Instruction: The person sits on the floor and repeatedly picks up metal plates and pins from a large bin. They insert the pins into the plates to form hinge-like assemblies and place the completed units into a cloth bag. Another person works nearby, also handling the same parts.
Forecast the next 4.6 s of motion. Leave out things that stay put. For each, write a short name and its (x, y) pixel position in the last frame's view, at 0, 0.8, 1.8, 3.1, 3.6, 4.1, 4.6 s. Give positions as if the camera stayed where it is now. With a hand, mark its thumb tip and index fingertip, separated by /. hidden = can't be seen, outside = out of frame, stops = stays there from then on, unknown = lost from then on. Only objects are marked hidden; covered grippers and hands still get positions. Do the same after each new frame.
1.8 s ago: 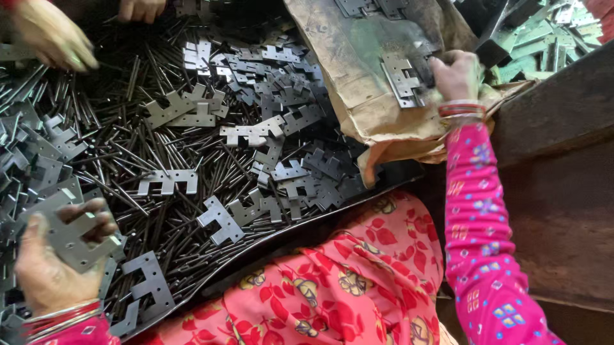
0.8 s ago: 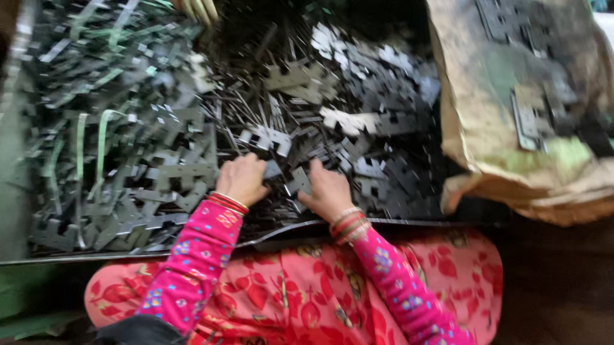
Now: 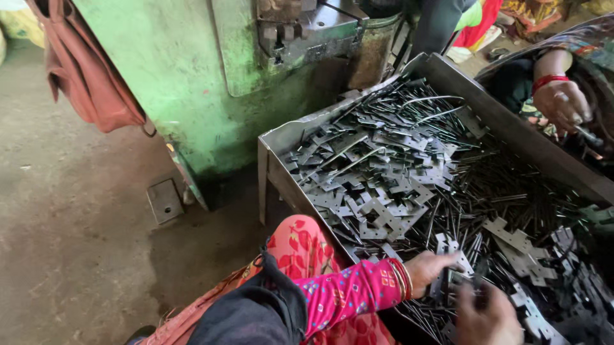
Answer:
large notched hinge plate: (443, 273) (438, 278) (482, 312) outside hidden hidden hidden
small notched hinge plate: (468, 287) (477, 299) (483, 315) outside hidden hidden hidden
large notched hinge plate: hidden hidden hidden (465, 212) (475, 299) (474, 263) (489, 294)
small notched hinge plate: outside outside hidden hidden (542, 338) (549, 337) (477, 298)
left hand: (464, 255)/(467, 268) (464, 254)/(471, 282) (383, 227)/(386, 213) (437, 221)/(457, 208) (432, 284)/(435, 280) (459, 242)/(468, 254) (462, 260)/(478, 276)
right hand: (469, 290)/(481, 290) (508, 309)/(500, 306) (487, 329)/(492, 326) (457, 335)/(483, 322) (508, 326)/(514, 322) (519, 339)/(538, 329) (501, 308)/(516, 306)

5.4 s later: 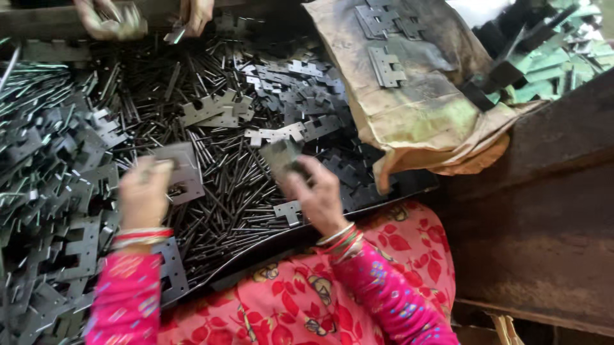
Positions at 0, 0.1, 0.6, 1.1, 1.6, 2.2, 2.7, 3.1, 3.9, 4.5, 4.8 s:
large notched hinge plate: (280, 161) (316, 130) (434, 100) (417, 94) stops
small notched hinge plate: (283, 163) (320, 132) (436, 102) (408, 98) stops
large notched hinge plate: (178, 172) (138, 185) (73, 232) (150, 212) (236, 223) (177, 218) (223, 237) (208, 225) (391, 71) (388, 79) (388, 79)
small notched hinge plate: (289, 212) (289, 212) (289, 212) (275, 197) (262, 182) (237, 176) (221, 233) (213, 227) (392, 72) (392, 79) (392, 79)
large notched hinge plate: hidden hidden hidden hidden hidden hidden hidden hidden (146, 210) (83, 182) (77, 217)
left hand: (162, 163)/(164, 155) (114, 179)/(122, 170) (61, 213)/(71, 211) (141, 186)/(166, 197) (227, 230)/(233, 220) (180, 201)/(197, 193) (206, 204)/(252, 213) (198, 203)/(227, 199) (151, 210)/(139, 215) (86, 200)/(83, 181) (82, 210)/(93, 194)
right hand: (292, 176)/(296, 160) (329, 146)/(333, 134) (430, 95)/(456, 87) (276, 221)/(282, 203) (278, 185)/(280, 181) (257, 192)/(258, 179) (233, 212)/(221, 207) (236, 209)/(236, 193) (387, 80)/(393, 77) (297, 159)/(302, 148) (274, 167)/(282, 154)

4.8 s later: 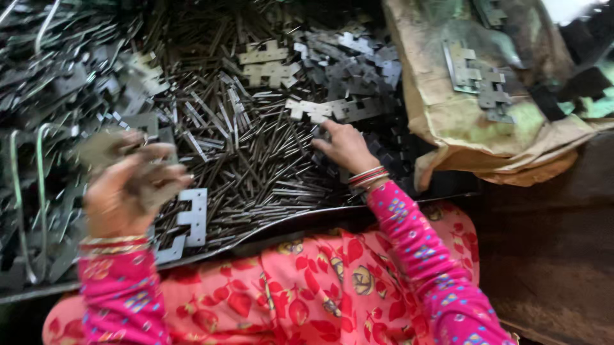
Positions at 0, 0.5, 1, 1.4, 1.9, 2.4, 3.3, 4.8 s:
large notched hinge plate: (125, 163) (267, 165) (183, 163) (213, 179) (216, 178) (210, 185) (297, 139) hidden
small notched hinge plate: hidden (303, 177) (307, 161) (314, 153) (272, 168) (217, 189) (300, 141) hidden
thin steel pin: hidden hidden (204, 159) (224, 179) (231, 177) hidden hidden hidden
left hand: (130, 157)/(142, 142) (253, 171)/(254, 169) (190, 148)/(206, 145) (223, 164)/(235, 156) (226, 163)/(237, 156) (191, 155)/(222, 151) (221, 206)/(194, 190) (220, 167)/(212, 169)
right hand: (315, 142)/(325, 129) (307, 175)/(320, 162) (301, 181)/(308, 158) (294, 183)/(296, 167) (289, 178)/(294, 170) (250, 157)/(258, 154) (308, 153)/(310, 140) (327, 124)/(324, 116)

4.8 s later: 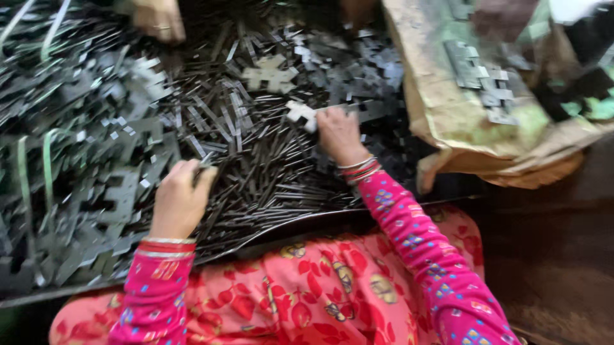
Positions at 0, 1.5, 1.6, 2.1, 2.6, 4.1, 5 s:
large notched hinge plate: (203, 163) (200, 191) (204, 192) (241, 186) (335, 141) (455, 66) (455, 66)
small notched hinge plate: (303, 114) (231, 185) (239, 183) (261, 179) (321, 146) (469, 62) (469, 62)
large notched hinge plate: hidden hidden hidden hidden (163, 156) (231, 190) (238, 183)
small notched hinge plate: hidden hidden hidden hidden hidden (314, 134) (244, 180)
left hand: (215, 170)/(207, 173) (176, 158)/(232, 156) (204, 156)/(242, 154) (175, 163)/(146, 160) (134, 145)/(163, 154) (217, 200)/(215, 198) (225, 157)/(256, 158)
right hand: (323, 126)/(319, 117) (261, 184)/(263, 168) (264, 188)/(265, 170) (271, 191)/(269, 178) (325, 157)/(329, 148) (313, 138)/(318, 133) (253, 172)/(255, 161)

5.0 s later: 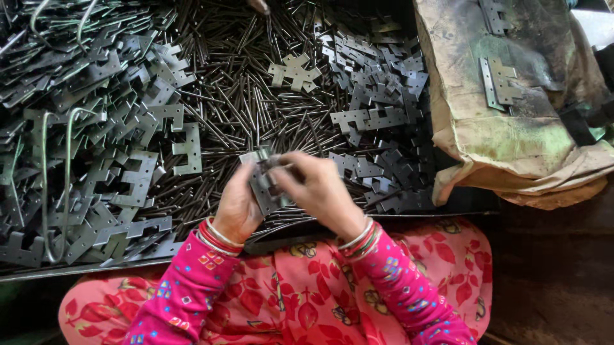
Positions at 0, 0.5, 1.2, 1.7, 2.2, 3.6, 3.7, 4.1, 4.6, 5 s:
large notched hinge plate: (263, 180) (280, 179) (517, 70) (511, 82) hidden hidden hidden hidden hidden hidden
small notched hinge plate: (272, 178) (284, 181) (521, 72) (515, 85) hidden hidden hidden hidden hidden hidden
large notched hinge plate: (188, 149) (188, 149) (197, 145) (260, 184) (172, 136) (273, 185) (272, 186) (279, 176) (298, 170) (519, 68)
small notched hinge plate: hidden (352, 166) (352, 166) (352, 166) (339, 158) (280, 179) (279, 184) (283, 178) (300, 172) (522, 71)
large notched hinge plate: hidden hidden hidden hidden hidden hidden hidden hidden (178, 163) (142, 150)
left hand: (251, 154)/(280, 157) (267, 151)/(285, 161) (189, 143)/(191, 141) (240, 155)/(258, 166) (194, 154)/(198, 130) (251, 149)/(283, 158) (256, 154)/(281, 157) (259, 151)/(262, 145) (177, 177)/(163, 167) (125, 131)/(141, 141)
right hand: (279, 171)/(281, 160) (290, 190)/(285, 182) (524, 71)/(526, 68) (381, 141)/(389, 132) (336, 163)/(341, 155) (265, 163)/(273, 152) (277, 156)/(280, 149) (290, 186)/(283, 177) (307, 176)/(302, 167) (523, 71)/(538, 61)

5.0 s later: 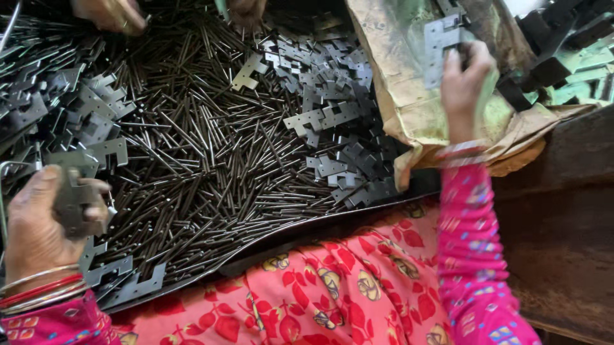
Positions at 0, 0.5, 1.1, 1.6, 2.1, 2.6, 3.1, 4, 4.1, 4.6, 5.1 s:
large notched hinge plate: (444, 50) (430, 64) stops
small notched hinge plate: (447, 52) (434, 66) stops
large notched hinge plate: (75, 195) (186, 178) (210, 202) (184, 198) (225, 196) (270, 154) (455, 64) stops
small notched hinge plate: (304, 122) (300, 121) (304, 114) (231, 155) (231, 194) (273, 156) (458, 66) stops
large notched hinge plate: hidden hidden hidden hidden hidden (106, 148) (160, 163) (230, 182) (233, 182) (165, 179) (209, 191)
small notched hinge plate: hidden hidden hidden hidden hidden hidden (309, 140) (307, 135) (307, 134) (257, 147) (219, 190)
left hand: (49, 179)/(72, 186) (200, 183)/(200, 186) (200, 212)/(200, 207) (165, 172)/(202, 171) (210, 168)/(231, 168) (102, 143)/(96, 143) unknown
right hand: (449, 52)/(460, 41) (312, 124)/(319, 114) (300, 127)/(304, 114) (243, 186)/(244, 169) (238, 196)/(232, 186) (293, 159)/(290, 151) (474, 55)/(481, 52) (309, 148)/(321, 140) (310, 148)/(320, 138) (279, 154)/(279, 154) (229, 197)/(228, 178)

